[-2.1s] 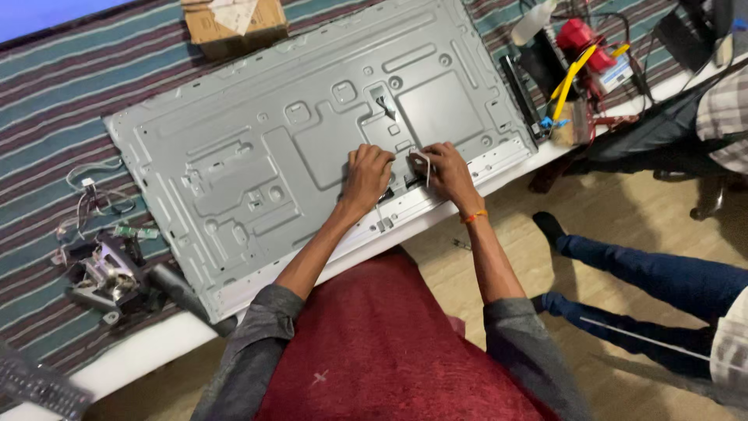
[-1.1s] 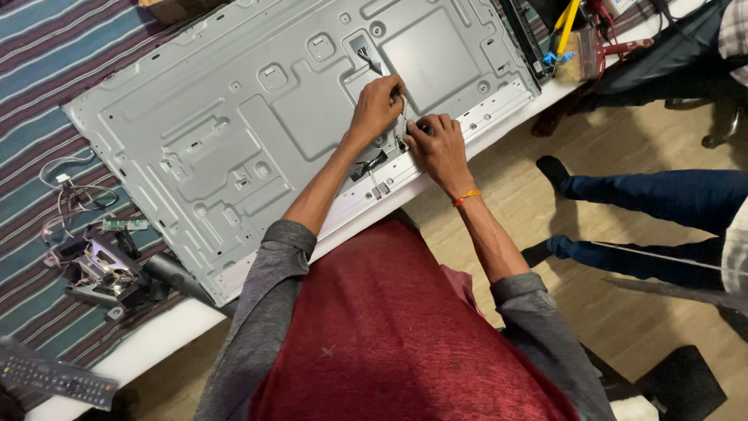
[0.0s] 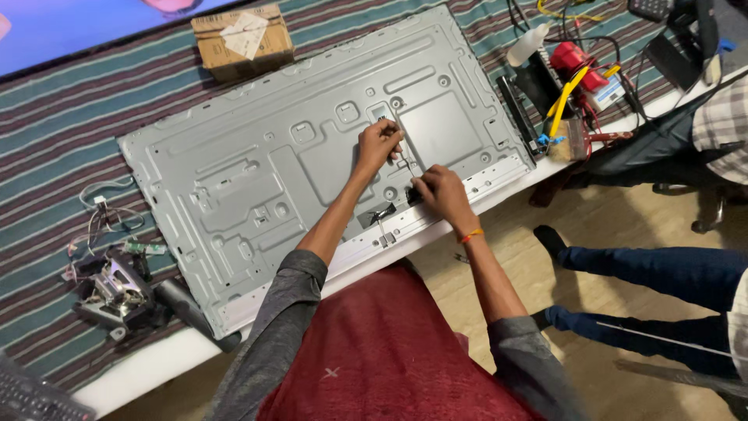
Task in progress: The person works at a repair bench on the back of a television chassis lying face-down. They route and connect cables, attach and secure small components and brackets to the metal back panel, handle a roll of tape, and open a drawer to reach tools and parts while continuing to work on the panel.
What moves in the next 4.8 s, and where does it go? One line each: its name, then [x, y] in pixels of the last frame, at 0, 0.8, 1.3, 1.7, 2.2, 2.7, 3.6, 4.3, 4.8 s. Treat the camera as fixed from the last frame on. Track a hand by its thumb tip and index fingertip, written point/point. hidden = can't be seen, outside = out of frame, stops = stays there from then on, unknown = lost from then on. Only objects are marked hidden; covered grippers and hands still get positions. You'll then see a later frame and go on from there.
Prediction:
left hand: [410, 123]/[406, 123] [370, 130]/[366, 121] [384, 136]/[388, 127] [381, 128]/[381, 118] [376, 128]/[379, 119] [378, 136]/[386, 118] [388, 136]/[393, 125] [391, 135]/[389, 126] [391, 124]/[386, 121]
right hand: [411, 176]/[415, 179] [416, 111]/[419, 99] [430, 113]/[430, 107] [390, 134]/[394, 125] [386, 142]/[392, 139] [387, 145]/[390, 140] [409, 128]/[417, 106] [407, 130]/[421, 103] [410, 151]/[424, 121]

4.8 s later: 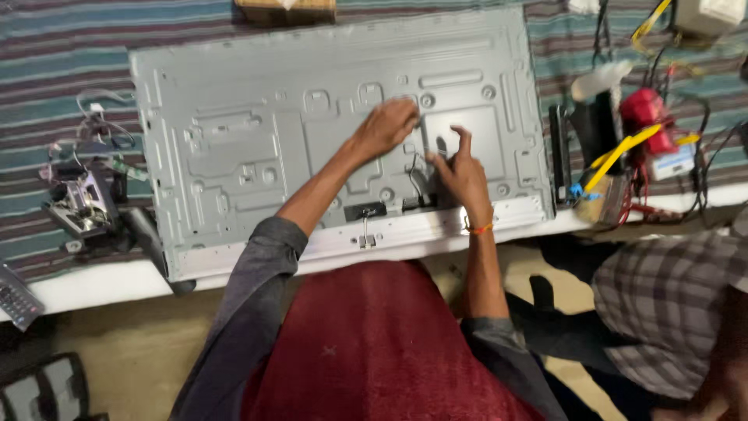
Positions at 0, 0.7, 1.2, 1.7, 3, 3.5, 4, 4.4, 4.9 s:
thin white cable: [414, 167] [415, 165] [414, 163] [406, 157] [416, 161] [412, 158] [415, 161] [410, 157] [408, 152]
left hand: [418, 121]/[414, 116] [410, 85]/[407, 82] [406, 79]/[404, 79] [405, 81]/[401, 81] [405, 78]/[403, 75] [407, 74]/[405, 71] [405, 77]/[403, 75] stops
right hand: [430, 156]/[456, 129] [428, 173]/[457, 132] [445, 136]/[469, 91] [420, 115]/[432, 99] [412, 114]/[411, 110] [403, 115]/[404, 108] [408, 115]/[412, 101] [411, 116]/[412, 105] [416, 100]/[423, 82]

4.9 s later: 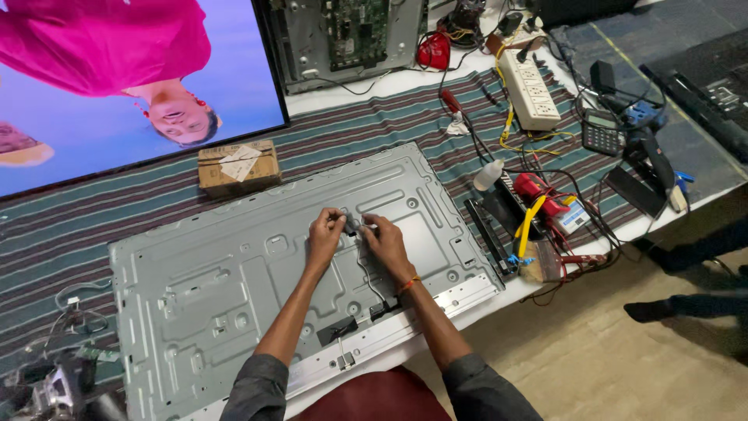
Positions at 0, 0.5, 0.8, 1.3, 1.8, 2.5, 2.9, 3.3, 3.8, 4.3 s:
left hand: [346, 213]/[344, 211] [348, 213]/[335, 196] [351, 212]/[333, 193] [338, 217]/[333, 216] [350, 256]/[348, 252] [350, 253]/[357, 246] [350, 249]/[354, 243] [350, 249]/[354, 243] [339, 261]/[351, 244] [344, 271]/[352, 248]
right hand: [359, 226]/[361, 211] [343, 213]/[342, 208] [343, 205]/[346, 205] [361, 219]/[355, 205] [366, 214]/[361, 211] [352, 215]/[350, 207] [355, 214]/[355, 206] [375, 275]/[371, 265] [371, 282]/[360, 266] [371, 278]/[361, 264]

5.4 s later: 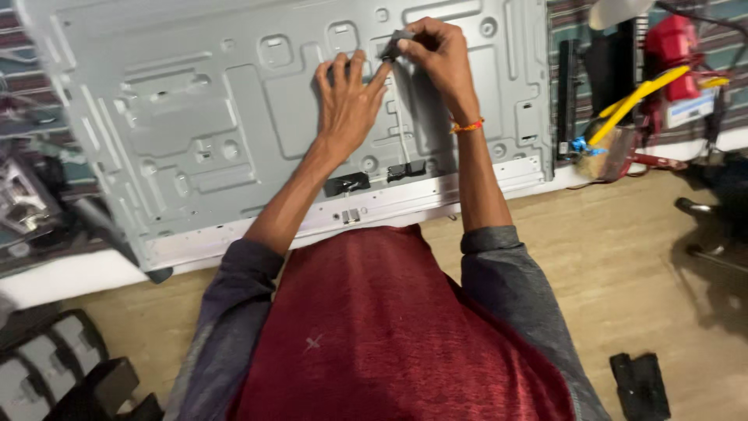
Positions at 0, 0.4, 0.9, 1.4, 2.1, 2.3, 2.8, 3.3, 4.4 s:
strip of black tape: [395, 46] [388, 63] [388, 68] [396, 63] [396, 69] [394, 70] [391, 76] [393, 80] [388, 69]
left hand: [383, 91]/[387, 62] [383, 93]/[385, 67] [381, 98]/[382, 69] [383, 96]/[387, 65] [383, 97]/[385, 68] [381, 94]/[384, 68] [379, 82]/[381, 52] [383, 99]/[386, 66] [407, 128]/[402, 100]
right hand: [401, 42]/[403, 38] [401, 68]/[400, 56] [401, 84]/[402, 79] [421, 64]/[398, 53] [418, 83]/[401, 52] [414, 92]/[397, 56] [415, 94]/[397, 49] [416, 96]/[409, 40] [405, 92]/[401, 66]

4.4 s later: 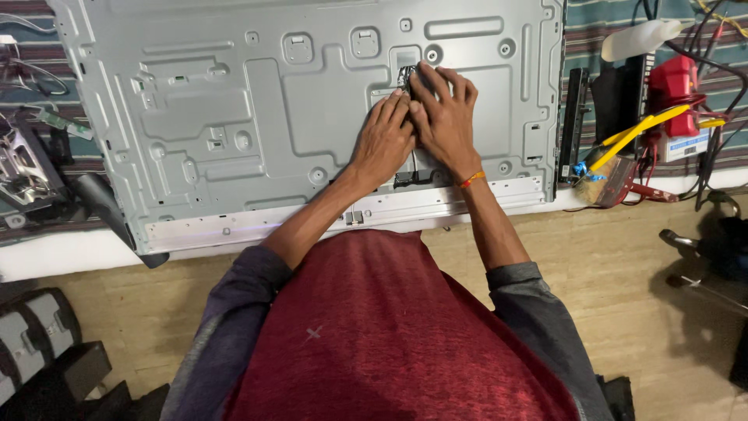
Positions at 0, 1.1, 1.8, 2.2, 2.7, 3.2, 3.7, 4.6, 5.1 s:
left hand: [416, 137]/[413, 109] [402, 144]/[405, 107] [419, 130]/[416, 91] [407, 131]/[403, 103] [209, 141]/[207, 127] [299, 213]/[294, 200] [319, 236]/[316, 224] [339, 272]/[345, 259] [312, 282]/[312, 269]
right hand: [418, 102]/[417, 77] [419, 125]/[411, 110] [485, 116]/[460, 107] [458, 153]/[456, 143] [514, 205]/[527, 192] [395, 213]/[403, 202] [363, 215]/[365, 208] [375, 258]/[382, 252] [406, 335]/[408, 298]

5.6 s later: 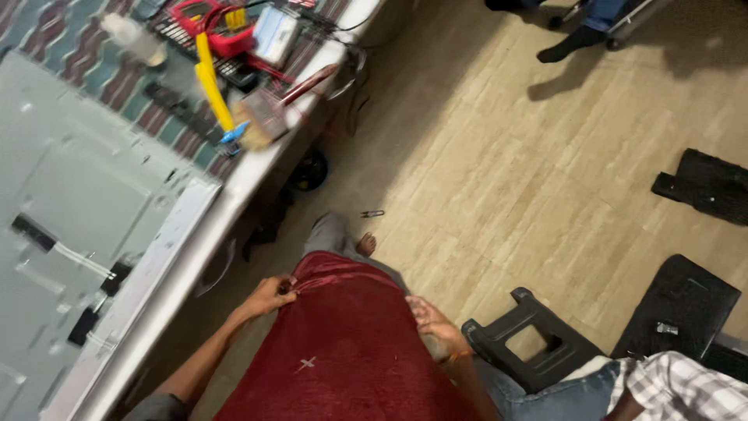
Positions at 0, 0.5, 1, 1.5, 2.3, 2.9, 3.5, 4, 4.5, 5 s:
left hand: [305, 293]/[303, 281] [400, 176]/[398, 172] [448, 71]/[445, 80] outside outside outside outside outside outside outside
right hand: [410, 322]/[398, 290] [490, 215]/[467, 215] [560, 73]/[547, 77] outside outside outside outside outside outside outside

